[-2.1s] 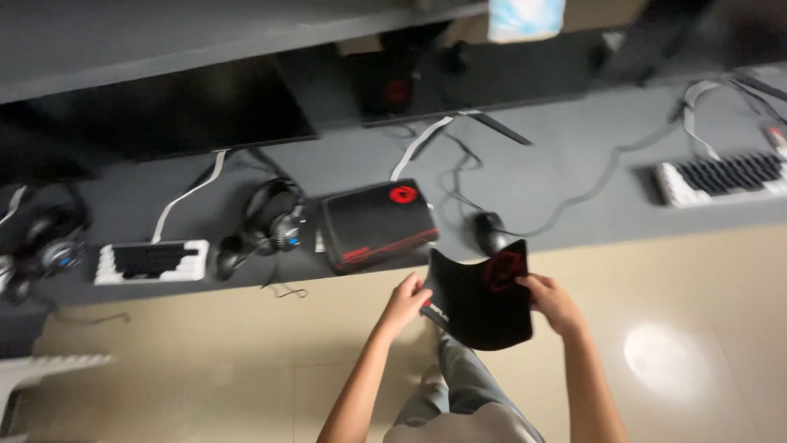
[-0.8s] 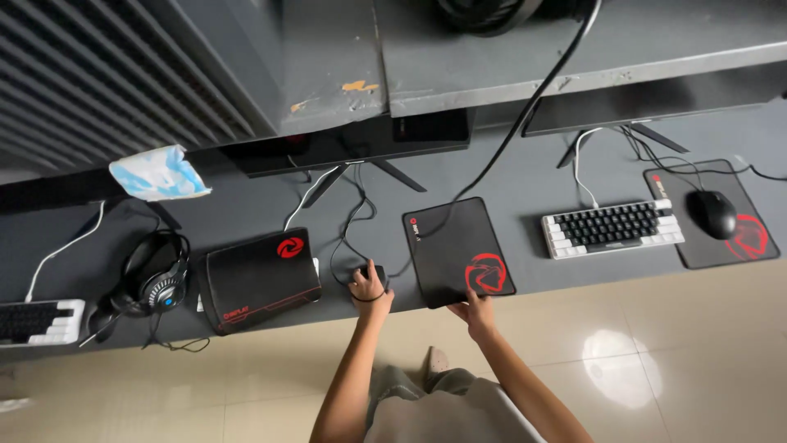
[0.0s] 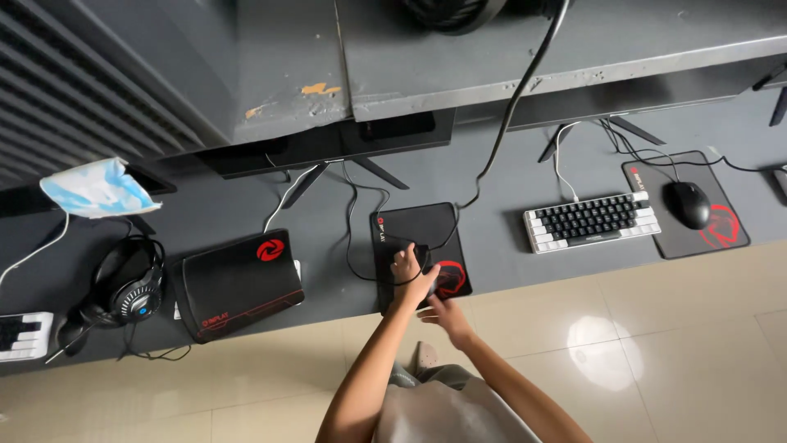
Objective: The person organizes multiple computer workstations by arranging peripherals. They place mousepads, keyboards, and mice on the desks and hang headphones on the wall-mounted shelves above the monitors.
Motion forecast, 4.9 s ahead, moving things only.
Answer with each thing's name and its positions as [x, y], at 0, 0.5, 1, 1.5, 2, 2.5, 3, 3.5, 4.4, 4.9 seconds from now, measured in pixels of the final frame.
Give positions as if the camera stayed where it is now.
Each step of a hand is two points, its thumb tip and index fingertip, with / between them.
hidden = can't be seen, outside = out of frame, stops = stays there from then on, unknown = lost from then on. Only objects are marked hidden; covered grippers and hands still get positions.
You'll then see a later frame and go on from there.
black mousepad with red emblem: [419, 252] [415, 251] [412, 250] [415, 253] [413, 251] [412, 251] [415, 249] [415, 253] [513, 271] [513, 271]
black mousepad with red swirl and stripes: [241, 283] [241, 283] [241, 283] [241, 283] [241, 283] [241, 283] [241, 283] [241, 283] [241, 283] [377, 264]
left hand: [437, 266]/[410, 241] [433, 303]/[416, 257] [408, 307]/[411, 301] [405, 310]/[407, 306] [403, 304]/[399, 304] [401, 305]/[396, 306] [403, 306]/[400, 305] [403, 306]/[399, 305] [384, 297]/[386, 294] [359, 279]/[334, 276]
right hand: [432, 296]/[426, 300] [461, 284]/[462, 272] [459, 276]/[460, 265] [462, 273]/[465, 268] [461, 282]/[467, 273] [461, 282]/[468, 278] [465, 280]/[470, 276] [448, 307]/[450, 295] [414, 298]/[404, 292] [437, 256]/[449, 247]

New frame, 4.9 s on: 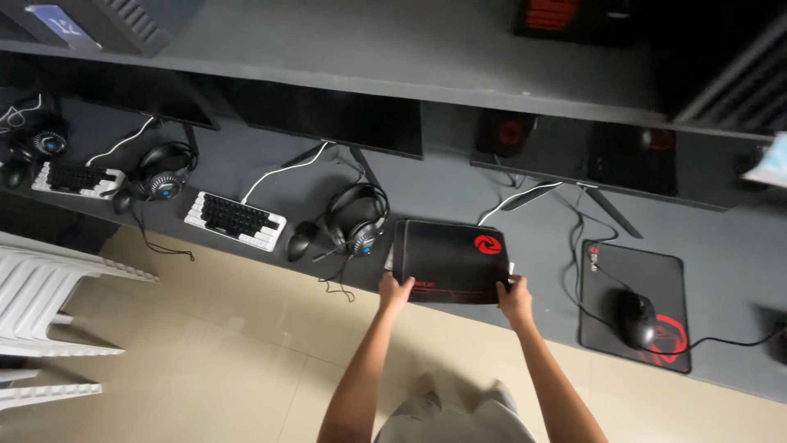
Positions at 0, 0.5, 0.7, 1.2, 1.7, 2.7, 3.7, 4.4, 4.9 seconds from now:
black mousepad with red swirl and stripes: [454, 261] [371, 288] [231, 310] [213, 300] [231, 267] [295, 227] stops
white and black keyboard: hidden [372, 354] [372, 354] [372, 354] [372, 354] [472, 264] [522, 254] [533, 251] [532, 252]
left hand: [412, 276]/[390, 267] [409, 265]/[398, 242] [328, 271]/[309, 248] [257, 292]/[247, 287] [314, 278]/[305, 263] [428, 275]/[403, 256] [456, 276]/[442, 260] [462, 276]/[451, 260] [464, 279]/[453, 260]
right hand: [496, 279]/[510, 274] [483, 277]/[480, 272] [423, 258]/[418, 244] [347, 258]/[350, 240] [361, 271]/[361, 245] [513, 304]/[524, 292] [552, 286]/[564, 277] [580, 291]/[591, 280] [595, 279]/[602, 279]

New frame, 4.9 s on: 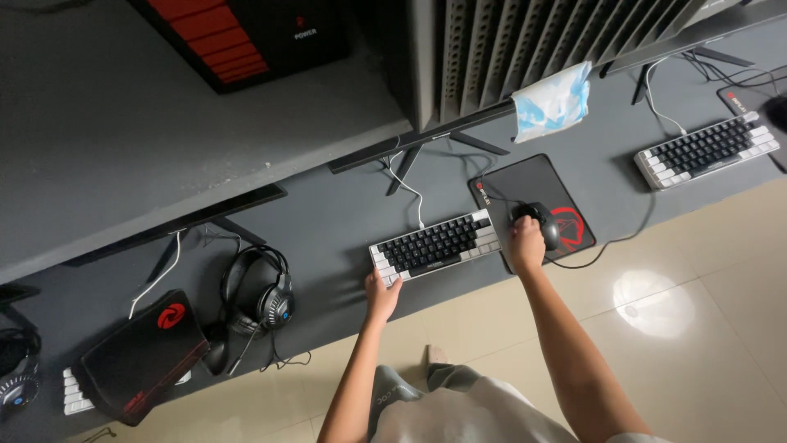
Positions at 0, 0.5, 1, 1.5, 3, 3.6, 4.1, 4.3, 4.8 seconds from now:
white and black keyboard: [434, 246] [431, 244] [440, 242] outside stops
black headset with microphone: [258, 289] [258, 289] [258, 289] [258, 289] [422, 233] outside outside outside [491, 67]
left hand: [401, 279]/[384, 265] [400, 277]/[387, 265] [405, 274]/[396, 265] [385, 300]/[378, 280] [430, 335]/[378, 289] [429, 144]/outside outside outside [395, 373]/[385, 317]
right hand: [512, 228]/[517, 225] [494, 238]/[495, 227] [495, 246]/[504, 226] [396, 302]/[392, 275] [448, 328]/[472, 263] [494, 147]/outside outside outside [391, 441]/[348, 408]

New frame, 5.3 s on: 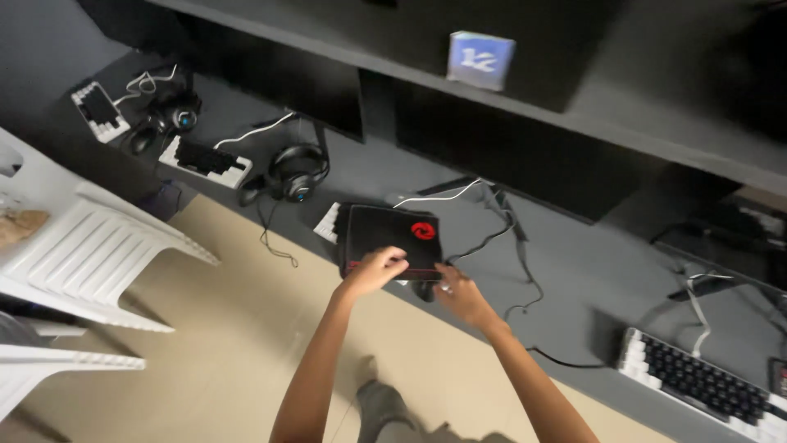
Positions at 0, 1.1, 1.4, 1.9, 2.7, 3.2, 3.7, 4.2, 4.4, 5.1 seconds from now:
black mousepad with red swirl and stripes: [392, 242] [423, 286] [488, 310] [494, 296] [470, 291] [472, 281] [470, 274] [476, 272] stops
left hand: [405, 265]/[402, 254] [398, 278]/[393, 270] [464, 281]/[462, 268] [480, 258]/[483, 248] [431, 300]/[430, 286] [424, 311]/[427, 298] [417, 305]/[421, 295] [437, 322]/[440, 314] stops
right hand: [438, 289]/[440, 266] [454, 304]/[455, 317] [514, 352]/[505, 353] [490, 348]/[500, 340] [466, 341]/[468, 332] [492, 344]/[486, 347] [489, 338]/[493, 340] [498, 338]/[503, 336] [500, 339]/[504, 335] [466, 334]/[472, 325]

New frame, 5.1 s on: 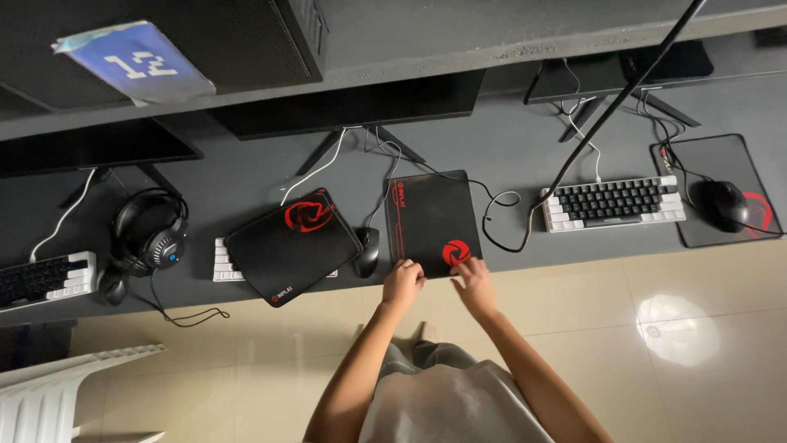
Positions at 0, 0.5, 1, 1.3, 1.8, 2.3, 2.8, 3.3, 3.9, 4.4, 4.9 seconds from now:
black mousepad with red swirl and stripes: [433, 224] [621, 280] stops
black mousepad with red emblem: [293, 246] [293, 246] [293, 246] [293, 246] [293, 246] [362, 247] [431, 269] [331, 325] [235, 316] [208, 348] [208, 348]
black wired mouse: [365, 251] [369, 252] [407, 238] [430, 232] [440, 219] [619, 274] stops
white and black keyboard: [225, 261] [225, 261] [225, 261] [225, 261] [225, 261] [225, 261] [225, 261] [225, 261] [225, 261] [225, 261] [471, 285]
left hand: [423, 279]/[419, 277] [384, 270]/[356, 261] [418, 245]/[393, 236] [445, 247]/[416, 237] [440, 243]/[422, 233] [342, 271]/[325, 270] [411, 281]/[394, 278] [330, 319]/[320, 312] [229, 321]/[216, 315] [293, 330]/[296, 317] [438, 300]/[421, 273]
right hand: [452, 280]/[454, 270] [443, 280]/[443, 278] [443, 279]/[445, 277] [448, 281]/[444, 272] [452, 276]/[447, 266] [431, 246]/[433, 226] [485, 264]/[477, 255] [443, 255]/[438, 233] [309, 277]/[312, 258] [335, 325]/[321, 296] [523, 288]/[536, 267]

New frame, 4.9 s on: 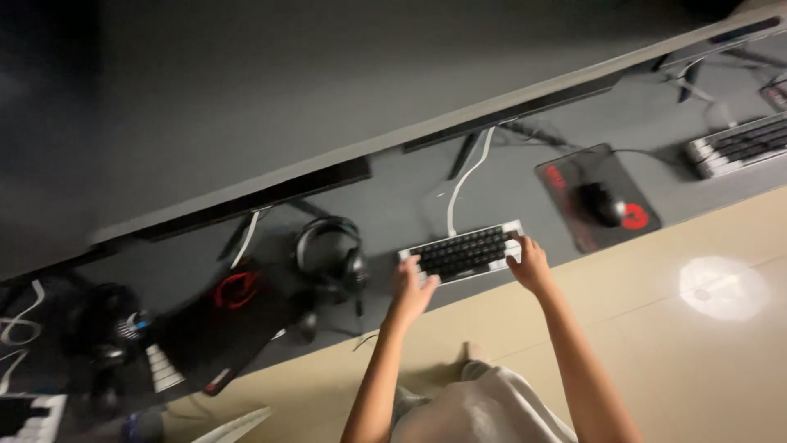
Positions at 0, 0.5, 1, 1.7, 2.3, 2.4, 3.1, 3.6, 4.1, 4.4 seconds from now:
white and black keyboard: [464, 255] [473, 246] [499, 246] [532, 246] [769, 276] stops
black headset with microphone: [331, 256] [331, 256] [331, 256] [331, 256] [331, 256] [331, 256] [437, 245] [452, 247] [516, 312] [610, 352]
left hand: [435, 278]/[415, 256] [408, 275]/[389, 275] [417, 276]/[397, 270] [430, 275]/[409, 265] [469, 279]/[460, 267] [478, 283]/[471, 270] [429, 278]/[398, 255] [448, 271]/[413, 249] [471, 318]/[441, 285] [519, 327]/[478, 283]
right hand: [508, 255]/[516, 234] [499, 258]/[503, 249] [508, 249]/[510, 238] [516, 247]/[519, 237] [498, 274]/[495, 255] [488, 281]/[483, 262] [438, 270]/[441, 225] [442, 259]/[453, 241] [487, 321]/[507, 273] [535, 326]/[577, 273]

